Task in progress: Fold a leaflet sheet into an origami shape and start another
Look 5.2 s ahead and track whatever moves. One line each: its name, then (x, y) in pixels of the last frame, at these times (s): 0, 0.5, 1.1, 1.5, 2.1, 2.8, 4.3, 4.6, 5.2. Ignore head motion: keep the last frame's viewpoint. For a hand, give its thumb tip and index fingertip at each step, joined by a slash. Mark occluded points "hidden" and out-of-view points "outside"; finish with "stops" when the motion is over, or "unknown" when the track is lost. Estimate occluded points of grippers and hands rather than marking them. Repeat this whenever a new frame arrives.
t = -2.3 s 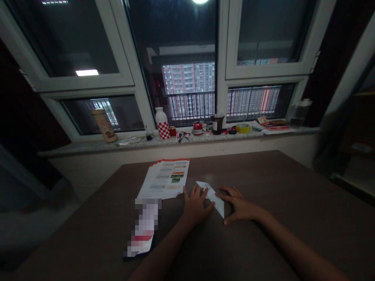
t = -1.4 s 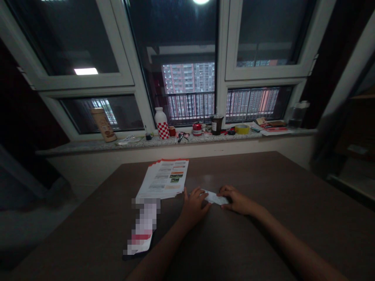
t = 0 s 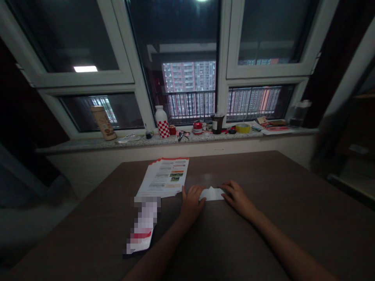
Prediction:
white origami paper boat: (212, 194) (213, 194) (218, 192) (220, 190) (233, 182) (236, 179) (239, 179) stops
left hand: (203, 197)/(206, 188) (207, 200)/(210, 195) (208, 200)/(211, 196) (209, 201)/(213, 195) (209, 201)/(211, 195) (209, 201)/(211, 195) (201, 196)/(195, 189) (192, 191)/(186, 184) (183, 192)/(185, 191)
right hand: (223, 195)/(219, 188) (221, 201)/(213, 199) (225, 198)/(218, 195) (223, 200)/(218, 197) (233, 191)/(230, 188) (229, 191)/(226, 186) (220, 202)/(213, 196) stops

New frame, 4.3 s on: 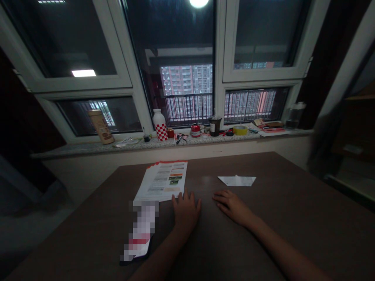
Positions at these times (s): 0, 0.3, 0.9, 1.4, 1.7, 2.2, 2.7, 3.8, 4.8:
leaflet sheet with orange bars and green photos: (166, 180) (166, 180) (168, 181) (169, 181) (171, 180) (189, 184) (191, 184) stops
left hand: (199, 199)/(193, 192) (190, 194)/(184, 187) (181, 196)/(184, 194) (182, 194)/(184, 193) (186, 194)/(188, 195) (203, 202)/(202, 206) (202, 201)/(201, 204) (202, 205)/(203, 204) (202, 201)/(203, 204)

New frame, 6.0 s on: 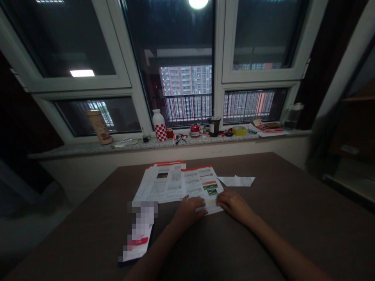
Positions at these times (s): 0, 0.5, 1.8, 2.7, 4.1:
leaflet sheet with orange bars and green photos: (202, 187) (206, 187) (212, 184) (215, 181) (218, 177)
left hand: (205, 214)/(206, 206) (197, 210)/(197, 211) (199, 207)/(199, 200) (198, 206)/(202, 203) (199, 206)/(200, 197)
right hand: (219, 203)/(218, 205) (222, 201)/(221, 201) (221, 199)/(218, 198) (227, 191)/(226, 191) (233, 185)/(233, 188)

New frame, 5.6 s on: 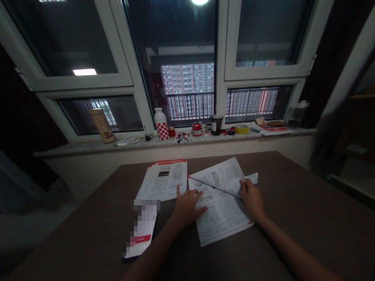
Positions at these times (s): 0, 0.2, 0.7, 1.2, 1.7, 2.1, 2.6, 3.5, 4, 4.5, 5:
leaflet sheet with dark photo: (218, 209) (218, 211) (218, 212) (216, 208) (216, 208) (206, 205) (203, 205) (186, 195) (185, 195) (184, 192) (182, 186)
left hand: (207, 208)/(203, 193) (206, 206)/(199, 194) (205, 207)/(198, 194) (200, 199)/(189, 194) (196, 201)/(190, 195) (183, 192)/(183, 191) (199, 199)/(197, 190) (190, 195)/(188, 187) (201, 201)/(197, 189) (197, 196)/(192, 191) (196, 197)/(192, 187)
right hand: (241, 183)/(241, 186) (242, 183)/(242, 186) (241, 182)/(241, 185) (239, 183)/(239, 186) (239, 184)/(239, 187) (239, 183)/(239, 186) (238, 183)/(238, 186) (238, 184)/(237, 186) (236, 184)/(236, 186) (236, 184)/(236, 186) (231, 192)/(224, 184)

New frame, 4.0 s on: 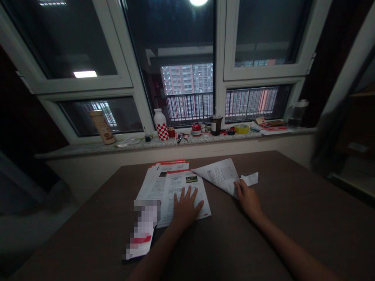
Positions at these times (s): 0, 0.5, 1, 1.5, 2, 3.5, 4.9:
leaflet sheet with orange bars and green photos: (221, 174) (221, 174) (218, 177) (220, 191) (223, 192) (223, 193) (219, 192)
leaflet sheet with dark photo: (185, 195) (184, 192) (183, 186) (182, 186) (182, 186) (182, 186) (178, 185)
right hand: (236, 184)/(236, 186) (236, 184)/(236, 186) (231, 192)/(223, 184) (223, 196)/(227, 201) (220, 208)/(216, 196) (226, 198)/(225, 191) (224, 204)/(222, 190)

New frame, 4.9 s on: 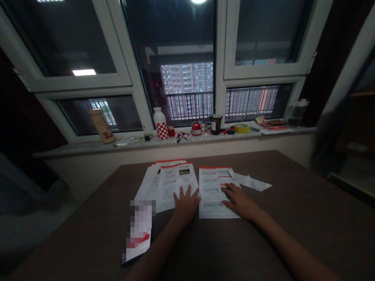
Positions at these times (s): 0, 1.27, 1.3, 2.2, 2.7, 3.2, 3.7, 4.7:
leaflet sheet with dark photo: (177, 184) (168, 179) stops
left hand: (199, 199)/(198, 189) (191, 195)/(193, 188) (193, 196)/(195, 189) (199, 200)/(202, 194) (209, 212)/(205, 196) (210, 219)/(207, 198) (201, 205)/(201, 198) (202, 200)/(204, 191)
right hand: (224, 203)/(222, 189) (218, 204)/(218, 191) (218, 204)/(218, 192) (239, 207)/(223, 198) (238, 206)/(224, 198) (231, 202)/(226, 198) (231, 192)/(227, 190) (232, 188)/(233, 174)

